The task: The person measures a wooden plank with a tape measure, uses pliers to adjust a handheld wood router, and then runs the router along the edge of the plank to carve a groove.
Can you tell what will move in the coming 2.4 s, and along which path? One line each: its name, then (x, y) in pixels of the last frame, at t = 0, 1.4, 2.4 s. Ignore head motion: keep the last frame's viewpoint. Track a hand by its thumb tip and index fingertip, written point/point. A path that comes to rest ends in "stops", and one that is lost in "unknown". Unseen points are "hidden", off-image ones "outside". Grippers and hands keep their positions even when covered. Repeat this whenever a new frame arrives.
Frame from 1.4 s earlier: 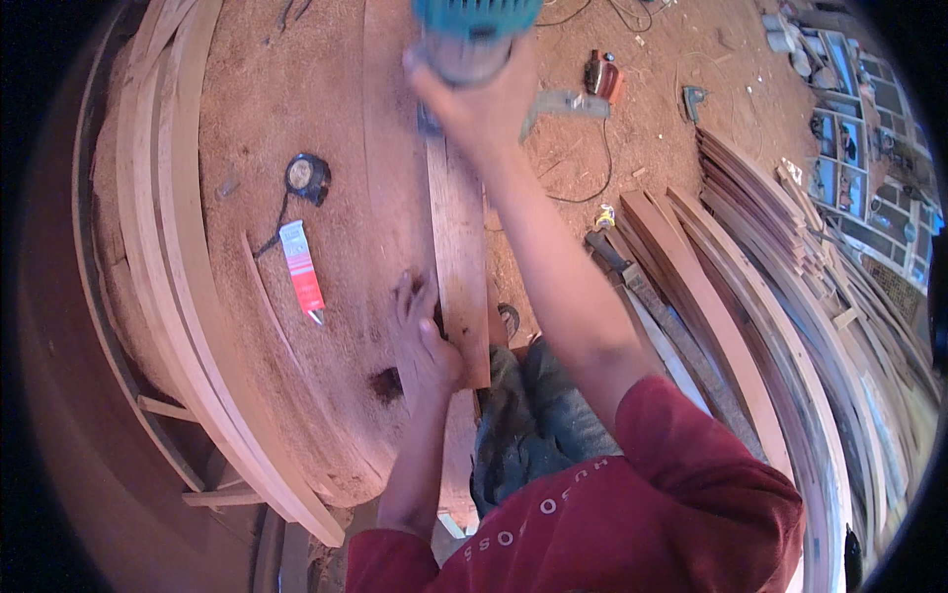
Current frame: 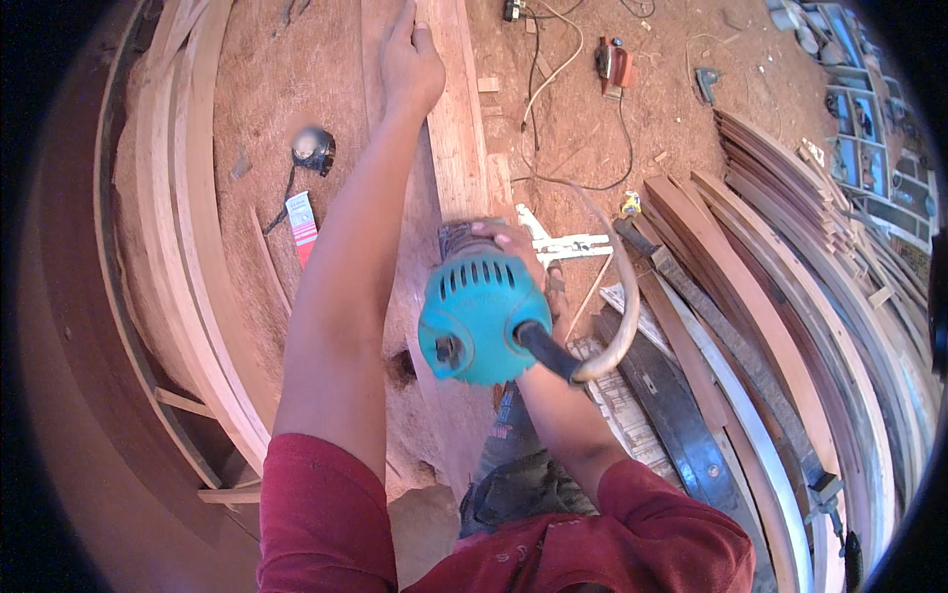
teal handheld wood router: (480, 304) (495, 384) (509, 441)
long straight wooden plank: (452, 96) (450, 63) (466, 166)
right hand: (469, 269)/(494, 233) (472, 345)/(507, 321) (497, 398)/(516, 383)

